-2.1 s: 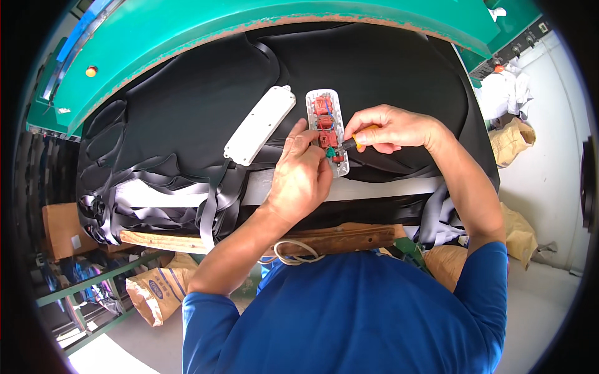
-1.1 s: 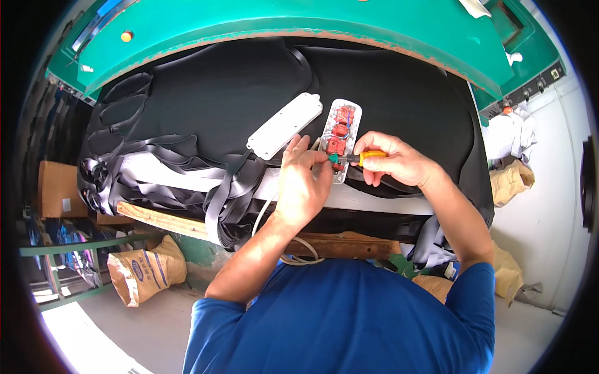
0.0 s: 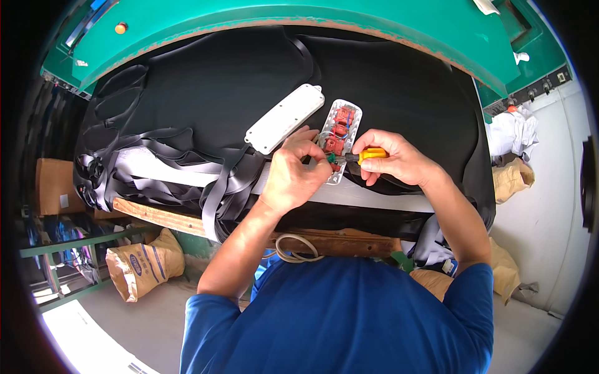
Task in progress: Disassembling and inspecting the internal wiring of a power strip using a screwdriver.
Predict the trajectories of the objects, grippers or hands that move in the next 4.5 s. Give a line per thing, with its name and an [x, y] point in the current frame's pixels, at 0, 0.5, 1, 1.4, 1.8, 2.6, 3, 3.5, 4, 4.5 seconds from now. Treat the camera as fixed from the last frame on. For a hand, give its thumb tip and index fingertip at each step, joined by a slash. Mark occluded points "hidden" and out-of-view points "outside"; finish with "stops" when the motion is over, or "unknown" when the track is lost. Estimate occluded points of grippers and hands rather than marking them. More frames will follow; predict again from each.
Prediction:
yellow-handled screwdriver: [363, 155] [364, 156] [407, 120] [403, 86] [403, 86] [403, 86] [403, 86] [403, 86] [403, 86] [400, 104]
open power strip body with red sockets: [339, 140] [337, 140] [340, 140] [336, 124] [339, 126] [344, 127] stops
small green plastic piece: [331, 158] [331, 159] [333, 158] [337, 146] [341, 145] [349, 143] [356, 144] stops
left hand: [323, 165]/[324, 157] [323, 165]/[321, 156] [323, 160]/[320, 158] [328, 151]/[318, 154] [333, 144]/[327, 150] [329, 152]/[331, 142] [330, 154]/[333, 141] stops
right hand: [361, 165]/[354, 155] [360, 166]/[354, 156] [401, 133]/[400, 110] [338, 170]/[346, 145] [330, 160]/[342, 144] [353, 139]/[358, 140] [366, 135]/[368, 132] [353, 163]/[353, 151] [395, 123]/[391, 108] [405, 113]/[402, 101]

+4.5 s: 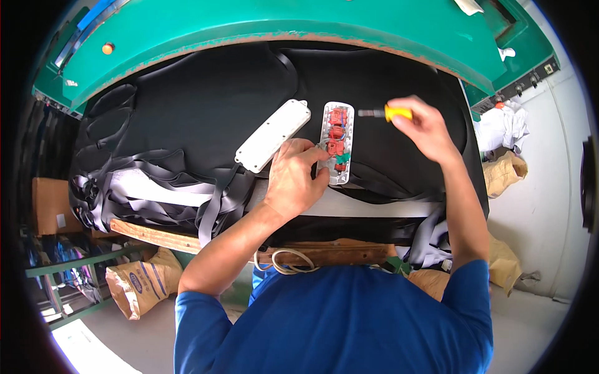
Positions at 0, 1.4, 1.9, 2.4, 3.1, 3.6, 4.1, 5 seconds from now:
yellow-handled screwdriver: [388, 113] [373, 155] [372, 156] [366, 156] [367, 157] [407, 132] stops
small green plastic piece: [343, 158] [343, 158] [343, 158] [336, 161] [338, 163] [337, 163] [332, 167] [351, 149]
left hand: [323, 170]/[324, 156] [324, 171]/[326, 156] [324, 172]/[325, 157] [326, 170]/[327, 158] [325, 170]/[324, 165] [321, 167]/[317, 163] [308, 147]/[310, 141] [323, 182]/[321, 158]
right hand: [394, 121]/[391, 109] [377, 160]/[372, 148] [377, 161]/[372, 150] [370, 151]/[362, 151] [371, 151]/[363, 152] [405, 137]/[406, 129] [332, 173]/[333, 157] [355, 148]/[356, 145]

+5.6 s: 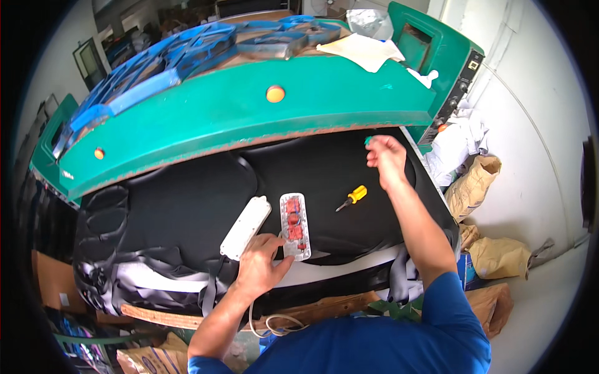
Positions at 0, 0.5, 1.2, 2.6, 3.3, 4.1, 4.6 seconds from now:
open power strip body with red sockets: [295, 225] [293, 224] [293, 224] [290, 225] [288, 224] [284, 225] [282, 226]
small green plastic piece: [369, 141] [321, 150] [312, 173] hidden hidden hidden hidden
left hand: [289, 258]/[282, 243] [315, 158]/[309, 140] [299, 159]/[300, 165] [293, 241]/[301, 232] [291, 242]/[288, 233] [281, 246]/[281, 240] [292, 247]/[290, 241]
right hand: [371, 141]/[370, 141] [325, 145]/[323, 145] [316, 171]/[314, 173] [319, 198]/[319, 189] [304, 247]/[304, 234] stops

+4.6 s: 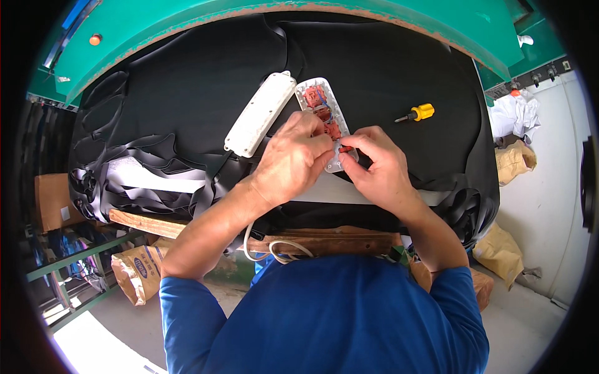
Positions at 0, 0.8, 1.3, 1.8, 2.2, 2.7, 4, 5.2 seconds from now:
left hand: [326, 155]/[327, 147] [307, 121]/[306, 108] [312, 134]/[313, 121] [315, 126]/[318, 110] [315, 124]/[318, 106] [316, 120]/[328, 101] [320, 120]/[328, 104] [317, 125]/[331, 114]
right hand: [344, 156]/[344, 142] [347, 130]/[349, 121] [340, 118]/[338, 114] [338, 120]/[336, 117] [335, 117]/[336, 118] [337, 116]/[337, 115] [339, 118]/[342, 118] [335, 123]/[339, 120]

